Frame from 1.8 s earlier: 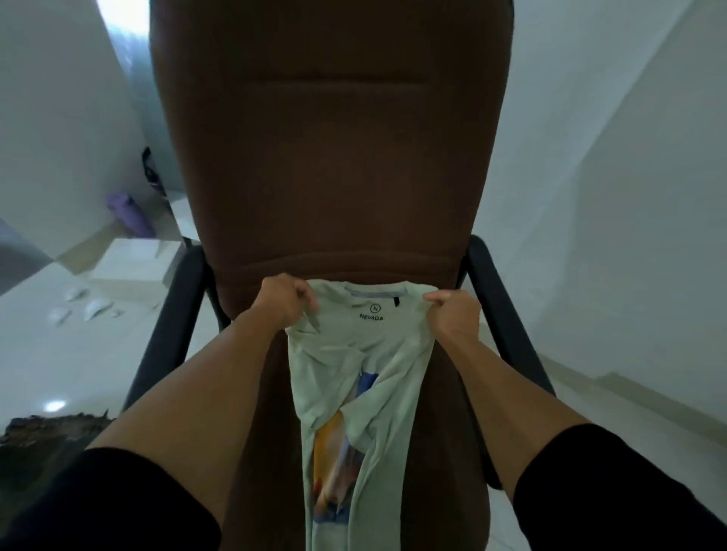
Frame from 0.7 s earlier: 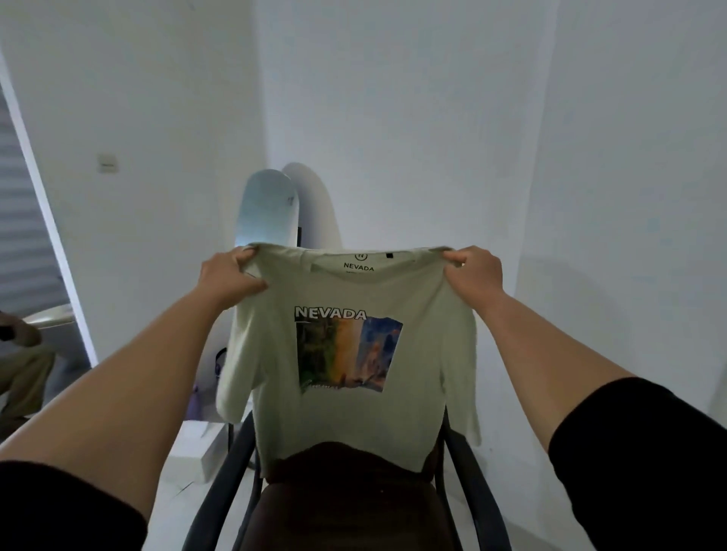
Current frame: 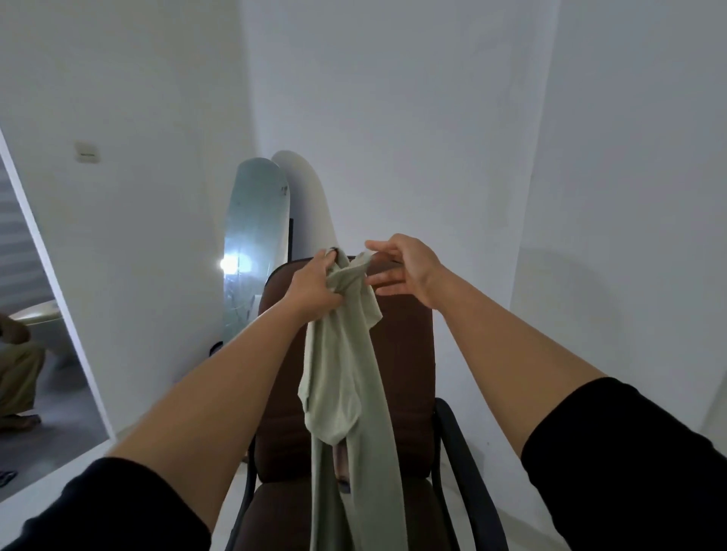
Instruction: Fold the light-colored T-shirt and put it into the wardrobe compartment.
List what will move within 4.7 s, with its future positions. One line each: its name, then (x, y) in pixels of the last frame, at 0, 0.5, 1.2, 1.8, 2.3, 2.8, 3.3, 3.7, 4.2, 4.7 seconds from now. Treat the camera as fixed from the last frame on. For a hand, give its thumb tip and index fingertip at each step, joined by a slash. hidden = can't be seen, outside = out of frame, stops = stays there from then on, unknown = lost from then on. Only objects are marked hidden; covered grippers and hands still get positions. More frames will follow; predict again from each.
light green T-shirt: (352, 398) (353, 378) (359, 381) (335, 383) (362, 397) (360, 405) (352, 394) (341, 384) (318, 413) (337, 398)
left hand: (344, 295)/(340, 258) (337, 280)/(353, 251) (302, 284)/(326, 241) (306, 292)/(348, 275) (293, 309)/(319, 305) (281, 313)/(312, 326) (285, 334)/(298, 291) (290, 307)/(291, 292) (288, 290)/(285, 275) (277, 309)/(298, 313)
right hand: (389, 246)/(366, 248) (377, 297)/(374, 287) (438, 262)/(436, 264) (439, 317)/(424, 267) (436, 287)/(429, 233) (445, 287)/(441, 235) (429, 297)/(425, 242) (429, 299)/(425, 242) (418, 286)/(401, 250) (407, 279)/(380, 262)

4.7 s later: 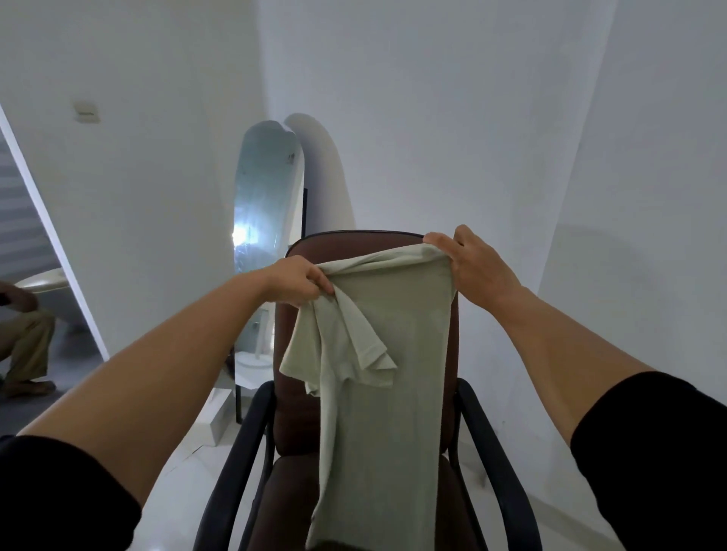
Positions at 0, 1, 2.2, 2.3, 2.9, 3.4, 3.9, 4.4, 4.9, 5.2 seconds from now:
light green T-shirt: (378, 386) (444, 439) (432, 496) (447, 500) outside outside (377, 499) outside stops
left hand: (312, 289)/(333, 294) (405, 293)/(384, 291) (410, 338)/(394, 304) (396, 335)/(387, 312) (370, 406)/(412, 454) (339, 390)/(370, 390) (359, 403)/(361, 401) (336, 522)/(352, 509) (347, 488)/(349, 477) (357, 489)/(357, 481)
right hand: (454, 259)/(427, 239) (573, 280)/(530, 251) (499, 333)/(496, 340) (514, 316)/(513, 326) (633, 409)/(593, 406) (506, 382)/(487, 383) (431, 393)/(421, 390) (406, 513)/(399, 507) (400, 488)/(401, 471) (392, 478)/(402, 488)

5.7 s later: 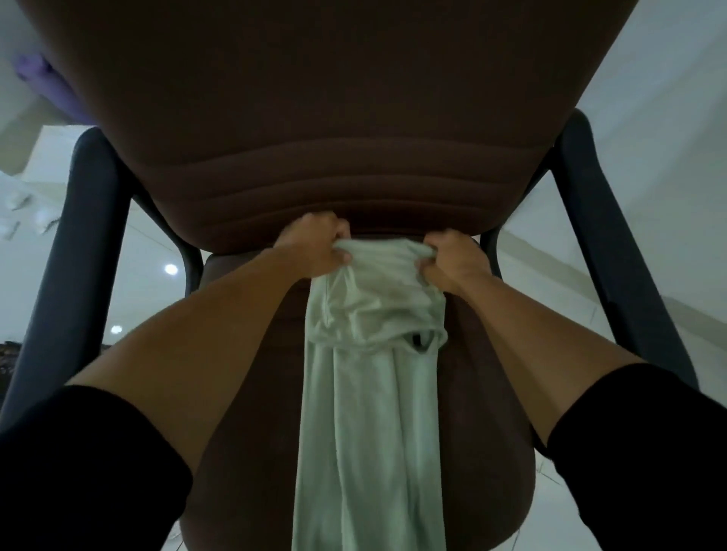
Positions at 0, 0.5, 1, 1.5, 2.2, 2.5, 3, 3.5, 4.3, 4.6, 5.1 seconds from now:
light green T-shirt: (373, 375) (371, 416) (374, 425) (369, 412) outside hidden hidden hidden hidden hidden hidden
left hand: (353, 251)/(348, 240) (331, 377)/(348, 329) (351, 456)/(325, 412) (370, 433)/(334, 367) unknown
right hand: (417, 258)/(421, 246) (433, 375)/(433, 358) (399, 478)/(420, 424) (374, 432)/(399, 374) outside unknown

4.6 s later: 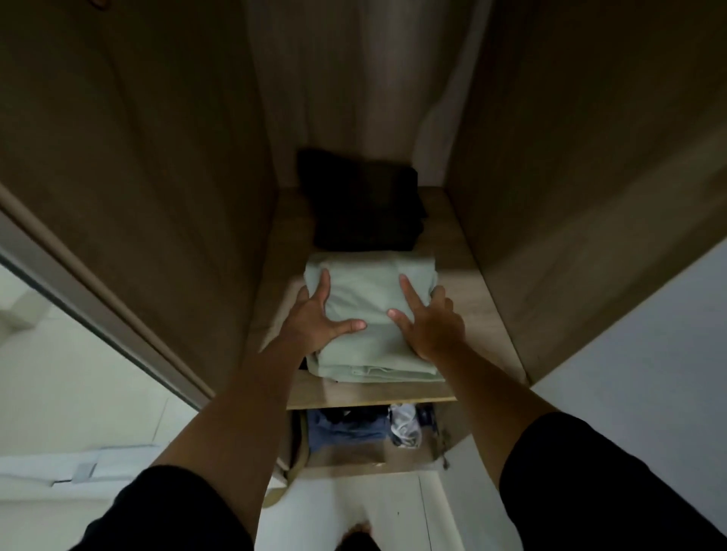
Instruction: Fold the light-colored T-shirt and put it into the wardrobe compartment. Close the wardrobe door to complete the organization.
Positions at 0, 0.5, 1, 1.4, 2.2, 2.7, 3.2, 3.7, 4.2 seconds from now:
light green T-shirt: (370, 316) (354, 325) (354, 325) (354, 325) (354, 325) (354, 325) (354, 325) (354, 325) hidden
white wardrobe door: (653, 364) (653, 364) (653, 364) (653, 364) hidden hidden hidden outside outside
left hand: (367, 321)/(325, 266) (340, 339)/(288, 263) unknown
right hand: (391, 308)/(404, 272) (439, 318)/(455, 267) unknown

